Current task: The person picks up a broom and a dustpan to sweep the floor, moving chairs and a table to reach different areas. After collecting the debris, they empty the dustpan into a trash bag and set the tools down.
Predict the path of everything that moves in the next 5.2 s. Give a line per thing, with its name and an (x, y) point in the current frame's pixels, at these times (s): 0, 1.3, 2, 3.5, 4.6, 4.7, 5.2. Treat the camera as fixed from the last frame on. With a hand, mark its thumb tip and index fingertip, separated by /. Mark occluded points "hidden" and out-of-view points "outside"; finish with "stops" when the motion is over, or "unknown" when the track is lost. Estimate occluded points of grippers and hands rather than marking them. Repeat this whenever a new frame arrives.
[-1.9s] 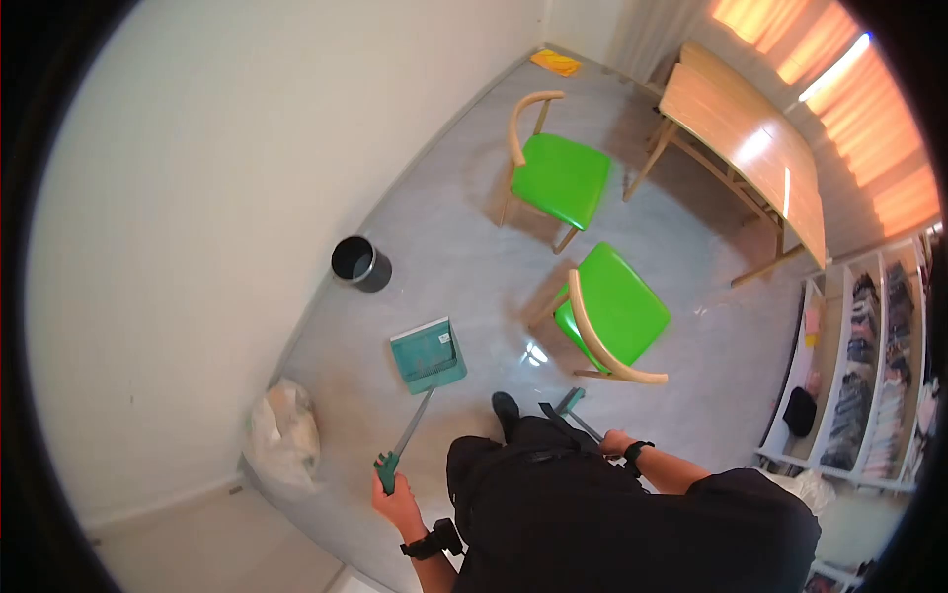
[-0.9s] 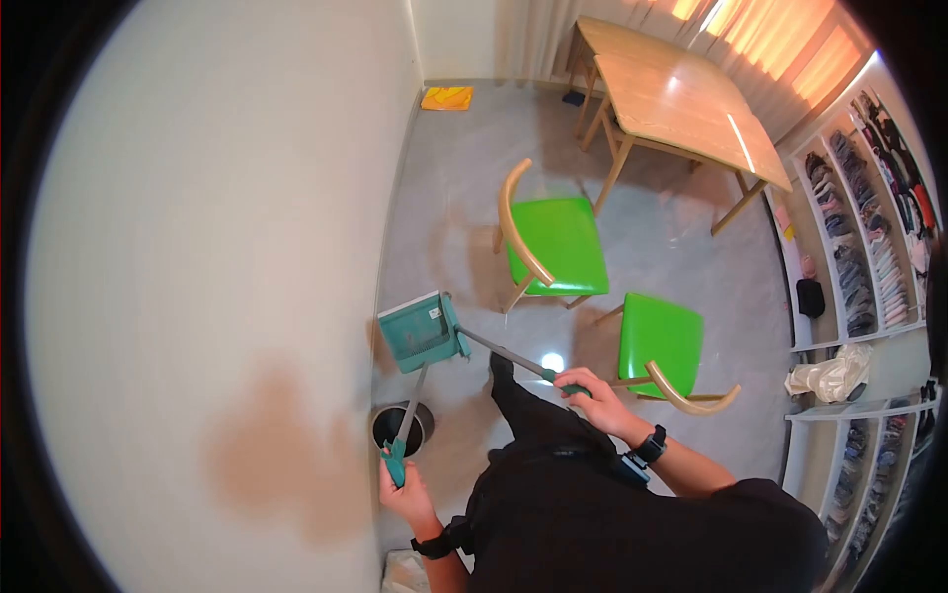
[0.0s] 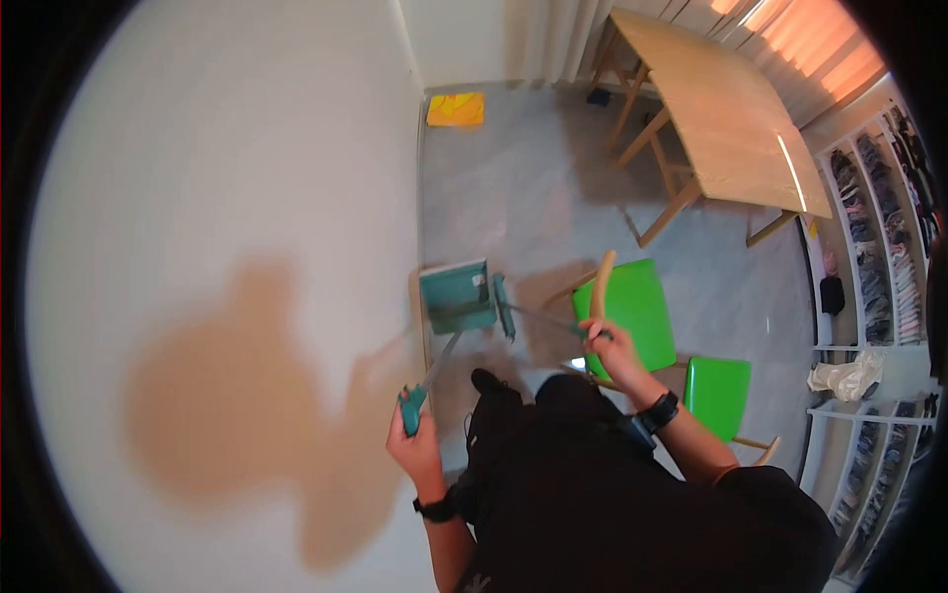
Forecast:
teal long-handled dustpan: (456, 301) (499, 115) (488, 115) (486, 137) (503, 137) (497, 136) (464, 115)
teal broom with grey handle: (536, 316) (619, 153) (557, 152) (522, 169) (527, 175) (531, 169) (551, 102)
left hand: (424, 414)/(404, 393) (495, 128)/(488, 128) (484, 136)/(485, 131) (479, 167)/(488, 158) (485, 156)/(498, 154) (482, 156)/(494, 152) (448, 132)/(444, 128)
right hand: (592, 344)/(590, 341) (638, 169)/(637, 171) (577, 175)/(587, 173) (547, 189)/(558, 197) (535, 201)/(545, 214) (552, 192)/(559, 205) (573, 131)/(584, 133)

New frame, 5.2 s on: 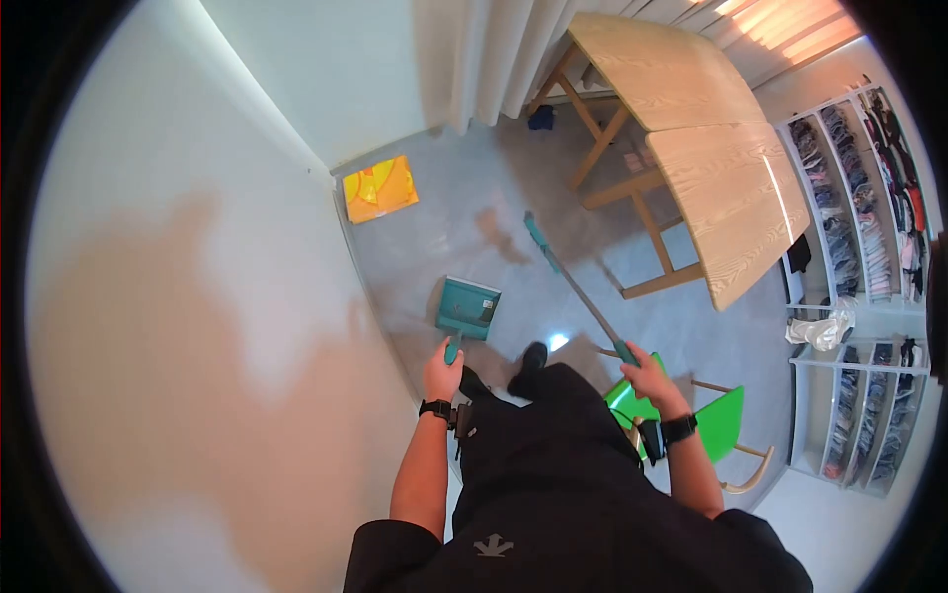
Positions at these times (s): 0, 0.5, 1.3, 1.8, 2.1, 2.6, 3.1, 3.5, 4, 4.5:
teal long-handled dustpan: (467, 311) (436, 254) (437, 257) (441, 268) (440, 271) (440, 274) (442, 276) stops
teal broom with grey handle: (579, 292) (497, 132) (477, 205) (479, 166) (442, 141) (460, 166) (495, 218) (474, 217) (432, 192) (463, 195)
left hand: (460, 351)/(448, 337) (453, 314)/(437, 306) (470, 290)/(454, 287) (471, 296)/(456, 294) stops
right hand: (622, 367)/(625, 343) (538, 167)/(532, 148) (538, 187)/(519, 186) (540, 131)/(524, 130) (490, 139)/(479, 135) (514, 164)/(501, 155) (565, 192)/(544, 187) (536, 192)/(518, 189) (476, 171)/(464, 165) (510, 169)/(497, 161)

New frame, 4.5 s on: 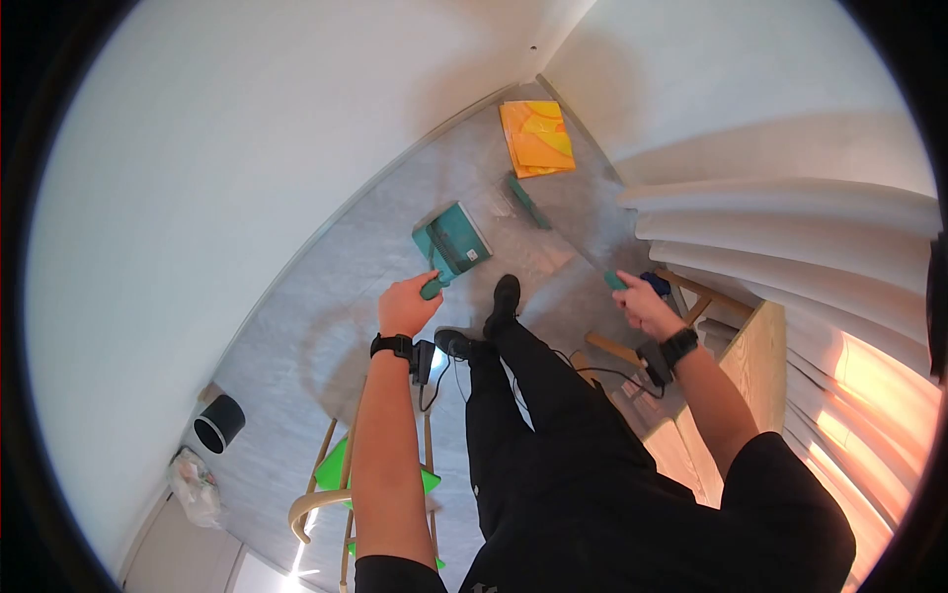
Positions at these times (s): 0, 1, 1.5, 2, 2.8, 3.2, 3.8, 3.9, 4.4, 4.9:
teal long-handled dustpan: (450, 245) (451, 244) (410, 273) (408, 282) (397, 288) (370, 294) (366, 311) stops
teal broom with grey handle: (567, 242) (591, 196) (508, 238) (451, 226) (444, 218) (371, 261) (321, 363) (314, 379) (294, 416) (292, 437)
green chair with wooden frame: (338, 470) (338, 470) (338, 470) (338, 470) (338, 470) (338, 470) (338, 470) (338, 470) (361, 500) (370, 497)
left hand: (439, 293)/(437, 274) (439, 292)/(435, 274) (406, 354)/(391, 342) (398, 367)/(382, 357) (357, 379)/(344, 376) (322, 383)/(313, 376) (277, 464)/(257, 469) (289, 489)/(281, 508) (328, 486)/(327, 493) (347, 481)/(362, 484)
right hand: (616, 294)/(619, 272) (603, 255)/(603, 239) (579, 307)/(578, 279) (507, 278)/(500, 252) (525, 258)/(514, 236) (430, 305)/(426, 277) (362, 379)/(375, 346) (343, 401)/(360, 362) (313, 405)/(280, 405) (304, 431)/(298, 439)

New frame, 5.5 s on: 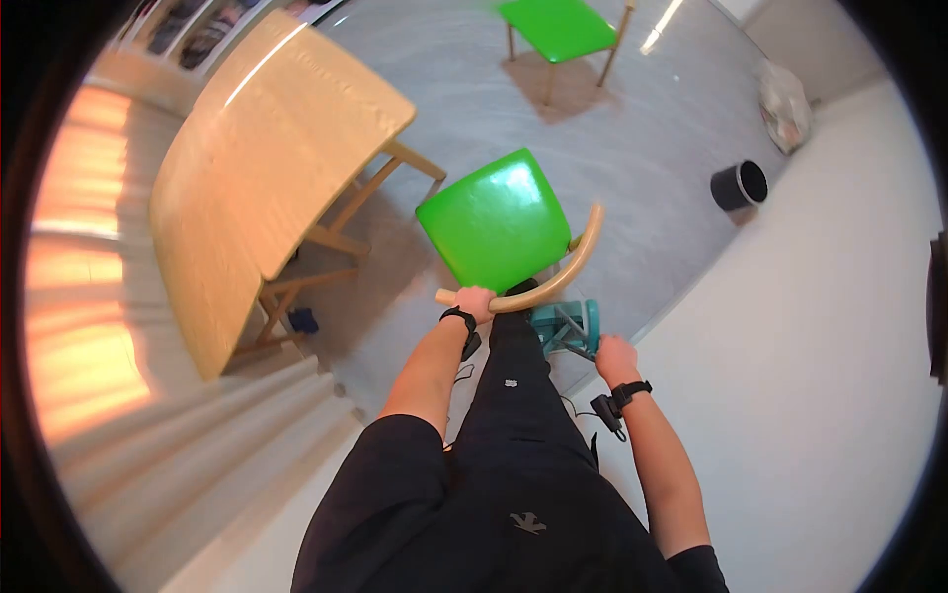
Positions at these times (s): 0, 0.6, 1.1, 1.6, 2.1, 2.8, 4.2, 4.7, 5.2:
teal long-handled dustpan: (560, 326) (560, 326) (560, 326) (560, 326) (560, 326) (580, 316) (553, 148) (548, 133) (511, 98)
teal broom with grey handle: (581, 350) (575, 368) (570, 373) (580, 369) (584, 356) (609, 366) (702, 137) (639, 25) outside
green chair with wooden frame: (499, 225) (387, 325) (349, 373) (326, 361) (324, 348) (355, 298) stops
left hand: (491, 314)/(490, 303) (380, 427)/(373, 415) (381, 437)/(367, 420) (334, 431)/(320, 421) (331, 408)/(314, 409) (608, 300)/(629, 287) (559, 133)/(547, 133) (554, 75)/(540, 78) (494, 47)/(482, 50)
right hand: (604, 348)/(603, 345) (606, 362)/(610, 342) (604, 365)/(609, 348) (614, 369)/(623, 344) (623, 374)/(636, 353) (606, 396)/(604, 403) (703, 157)/(700, 159) (653, 37)/(655, 36) outside

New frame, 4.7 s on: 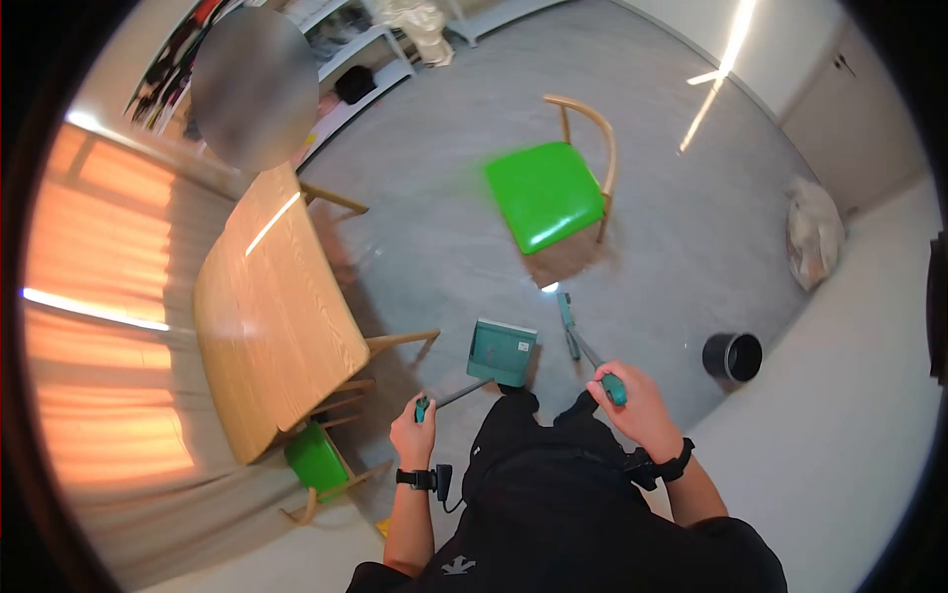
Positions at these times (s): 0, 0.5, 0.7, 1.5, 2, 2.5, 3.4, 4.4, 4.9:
teal long-handled dustpan: (501, 356) (452, 317) (424, 294) (379, 152) (405, 120) (419, 74) (473, 41) (483, 38) (482, 39)
teal broom with grey handle: (582, 345) (337, 291) (298, 271) (308, 98) (325, 63) (340, 20) outside outside outside
left hand: (432, 402)/(419, 397) (355, 360)/(348, 353) (331, 317)/(325, 310) (316, 140)/(312, 134) (328, 94)/(325, 95) (335, 47)/(338, 43) outside outside outside
right hand: (588, 390)/(601, 378) (350, 310)/(352, 296) (306, 289)/(301, 276) (305, 124)/(306, 110) (300, 89)/(304, 82) (322, 37)/(324, 32) outside outside outside

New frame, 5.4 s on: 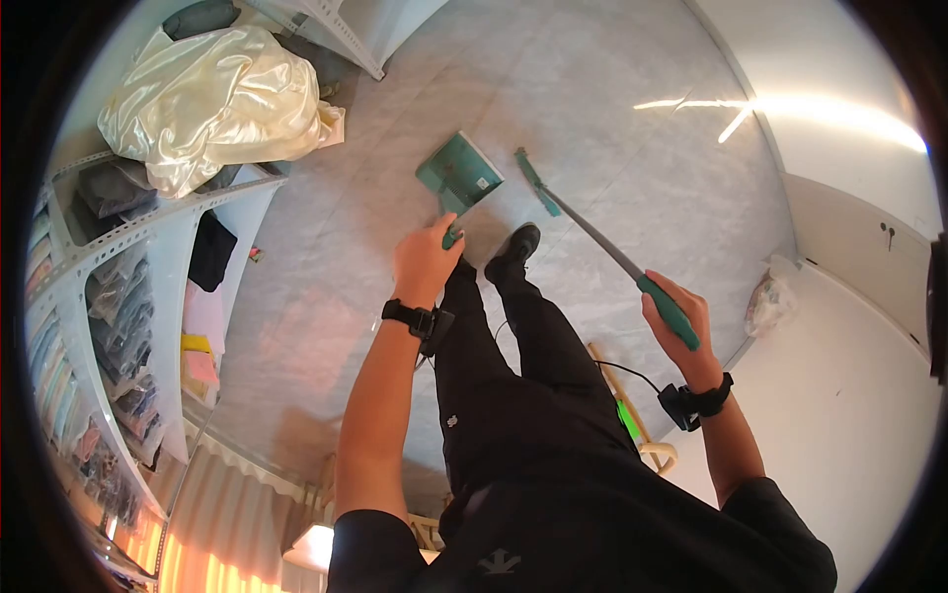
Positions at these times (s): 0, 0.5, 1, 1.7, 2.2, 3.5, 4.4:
teal long-handled dustpan: (459, 176) (457, 180) (447, 199) (427, 311) (418, 330) (438, 345) (438, 395)
teal broom with grey handle: (592, 234) (534, 232) (588, 215) (411, 230) (458, 325) (532, 327) (492, 405)
left hand: (461, 236)/(453, 218) (463, 253)/(454, 236) (455, 295)/(444, 278) (462, 381)/(449, 378) (460, 379)/(447, 376) (486, 387)/(473, 382) (475, 435)/(463, 429)
right hand: (644, 298)/(646, 276) (566, 309)/(562, 280) (663, 271)/(661, 252) (490, 251)/(464, 246) (520, 324)/(498, 323) (613, 331)/(603, 314) (553, 415)/(536, 409)

